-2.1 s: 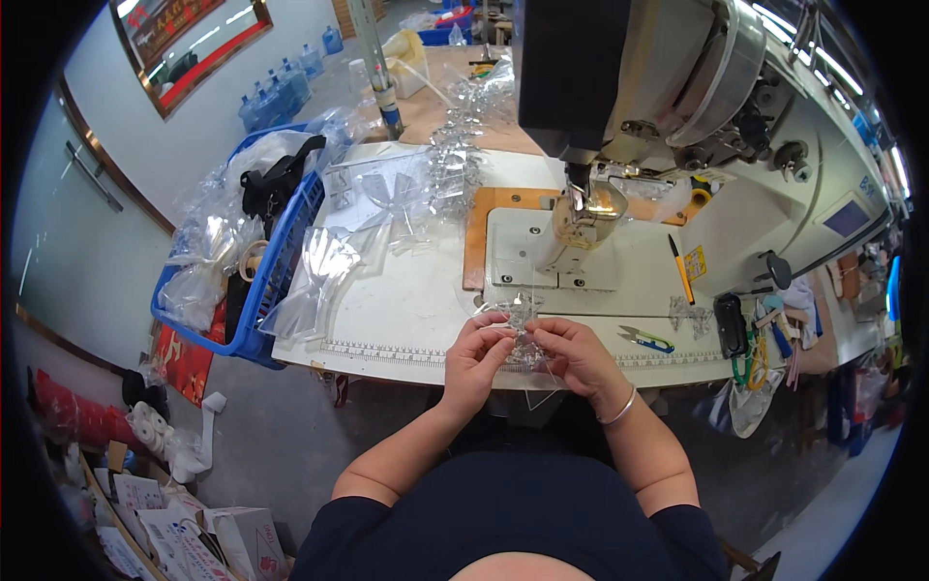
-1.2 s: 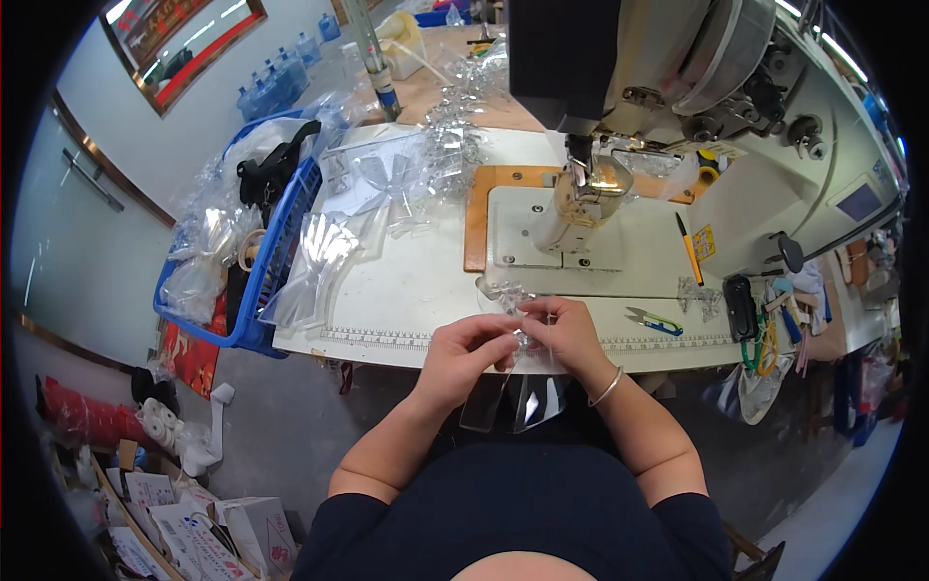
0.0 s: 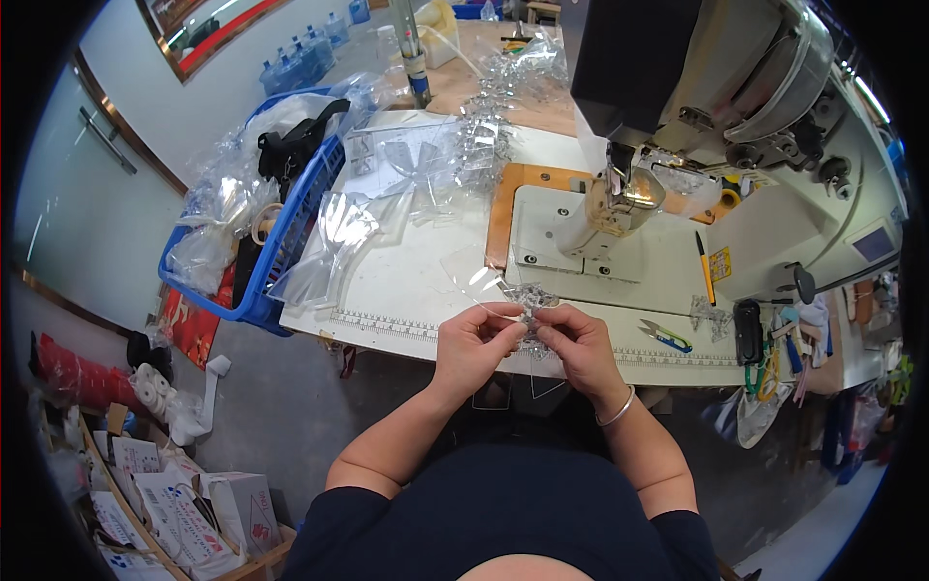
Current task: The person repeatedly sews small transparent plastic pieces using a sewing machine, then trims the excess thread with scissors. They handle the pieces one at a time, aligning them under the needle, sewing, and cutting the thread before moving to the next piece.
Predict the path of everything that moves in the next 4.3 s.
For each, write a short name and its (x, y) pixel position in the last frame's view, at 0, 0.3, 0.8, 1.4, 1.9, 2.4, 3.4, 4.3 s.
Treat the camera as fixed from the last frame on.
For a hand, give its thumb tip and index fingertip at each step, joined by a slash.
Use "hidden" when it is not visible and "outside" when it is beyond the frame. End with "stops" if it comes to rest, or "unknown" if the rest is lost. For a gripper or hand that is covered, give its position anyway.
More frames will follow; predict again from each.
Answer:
transparent plastic bow with silver ornament: (528, 327) (527, 328) (531, 329) (537, 325) (539, 330) (534, 327) (541, 332) (549, 347)
left hand: (521, 328)/(519, 310) (520, 328)/(517, 312) (525, 326)/(520, 317) (528, 332)/(525, 329) (534, 335)/(532, 335) (531, 327)/(527, 331) (539, 331)/(529, 330) (543, 344)/(531, 344)
right hand: (540, 331)/(534, 317) (539, 334)/(532, 322) (542, 331)/(536, 318) (543, 305)/(546, 297) (547, 315)/(558, 303) (577, 294)/(570, 289) (546, 336)/(559, 313) (557, 345)/(560, 327)

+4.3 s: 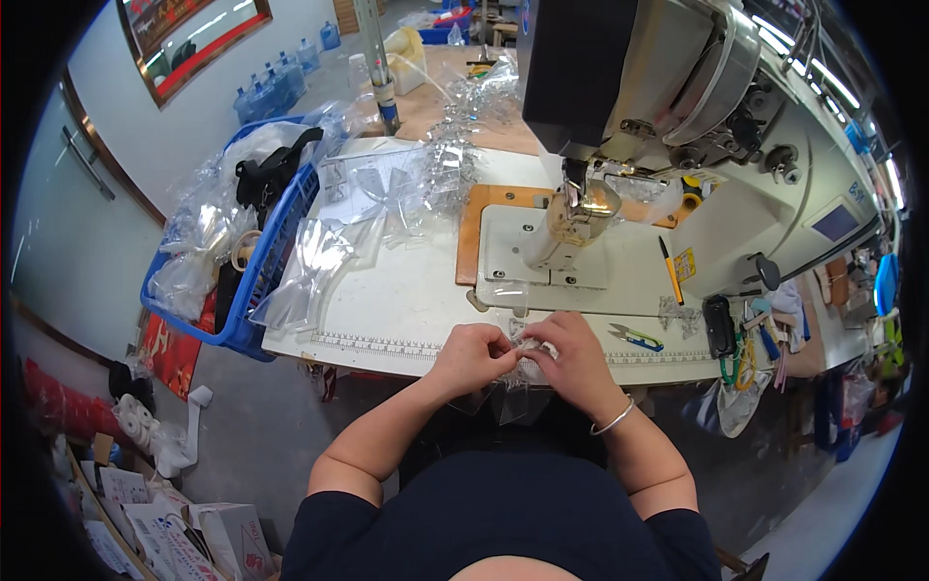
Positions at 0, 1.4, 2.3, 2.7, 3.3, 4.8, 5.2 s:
transparent plastic bow with silver ornament: (523, 356) (628, 306) (561, 222) (563, 214) (561, 216) (548, 211) (547, 209)
left hand: (517, 354)/(505, 355) (629, 309)/(629, 288) (572, 210)/(559, 200) (560, 196)/(563, 193) (555, 194)/(556, 195) (559, 194)/(556, 189) (553, 188)/(554, 188)
right hand: (530, 354)/(531, 336) (647, 299)/(649, 277) (600, 213)/(604, 208) (591, 199)/(597, 200) (591, 195)/(595, 185) (625, 200)/(628, 198) (621, 218)/(623, 208)

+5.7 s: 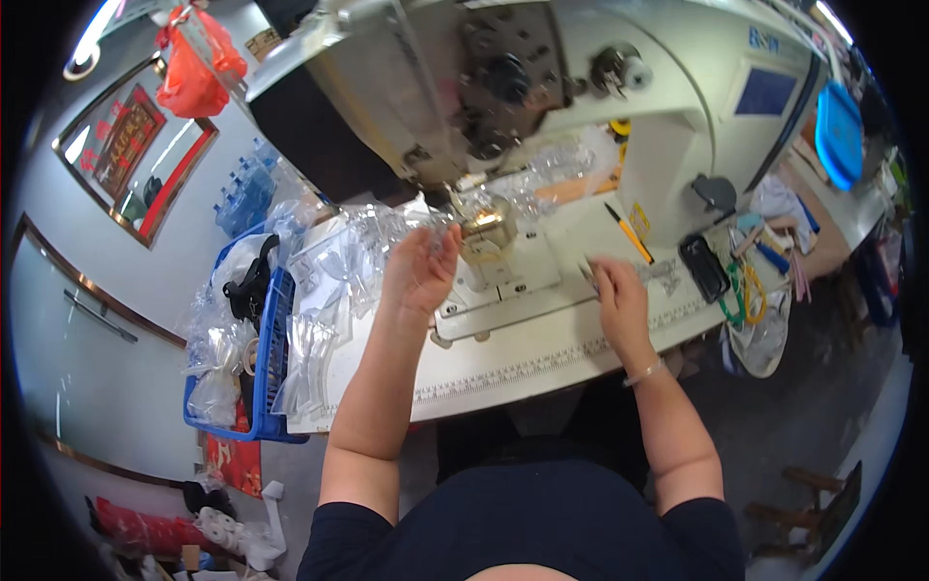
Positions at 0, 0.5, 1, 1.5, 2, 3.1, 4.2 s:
transparent plastic bow with silver ornament: (433, 232) (434, 227) (434, 222) (427, 221) (435, 216) (458, 363) (456, 369)
blue and green thread snips: (591, 277) (527, 239) (496, 238) (521, 243) (573, 301) (322, 344) (280, 390)
left hand: (421, 223)/(441, 225) (418, 212)/(437, 217) (423, 213)/(442, 217) (425, 210)/(430, 209) (428, 193)/(426, 190) (445, 359)/(447, 342) (452, 379)/(447, 385)
right hand: (600, 273)/(596, 266) (514, 235)/(516, 221) (484, 220)/(500, 200) (505, 221)/(520, 205) (550, 268)/(563, 256) (455, 326)/(452, 320) (497, 368)/(464, 356)

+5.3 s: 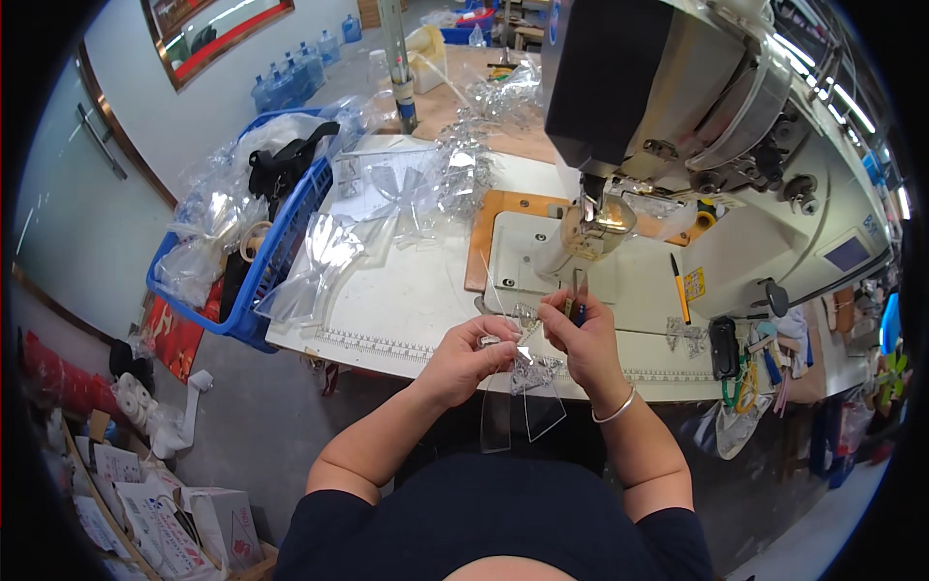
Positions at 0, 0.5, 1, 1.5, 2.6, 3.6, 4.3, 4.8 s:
transparent plastic bow with silver ornament: (525, 356) (506, 373) (524, 413) (538, 378) (538, 367) (521, 356) (520, 354) (527, 357)
blue and green thread snips: (578, 298) (548, 396) (547, 396) (599, 340) (583, 374) (597, 421) (590, 377) (584, 350)
left hand: (509, 351)/(509, 341) (509, 374)/(520, 346) (471, 436)/(522, 395) (513, 389)/(541, 363) (536, 389)/(533, 342) (519, 367)/(509, 347) (506, 349)/(508, 336) (508, 368)/(511, 369)
right hand: (541, 314)/(546, 307) (533, 397)/(531, 387) (553, 393)/(560, 392) (567, 340)/(565, 340) (571, 347)/(584, 343) (553, 395)/(566, 393) (574, 372)/(575, 369) (549, 367)/(554, 350)

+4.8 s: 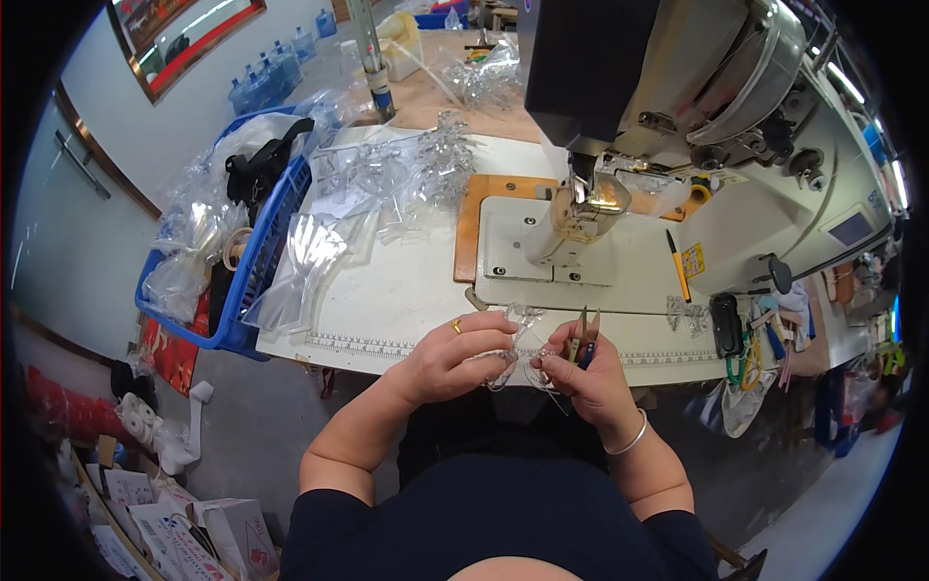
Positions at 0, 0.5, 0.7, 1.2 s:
transparent plastic bow with silver ornament: (524, 350) (531, 365) stops
blue and green thread snips: (584, 338) (562, 363) (556, 369) (566, 347)
left hand: (504, 362)/(507, 365) (512, 370)/(510, 357) (512, 374)/(512, 360) (512, 374)/(507, 344)
right hand: (548, 359)/(552, 340) (562, 376)/(555, 352) (558, 381)/(556, 364) (556, 359)/(555, 339)

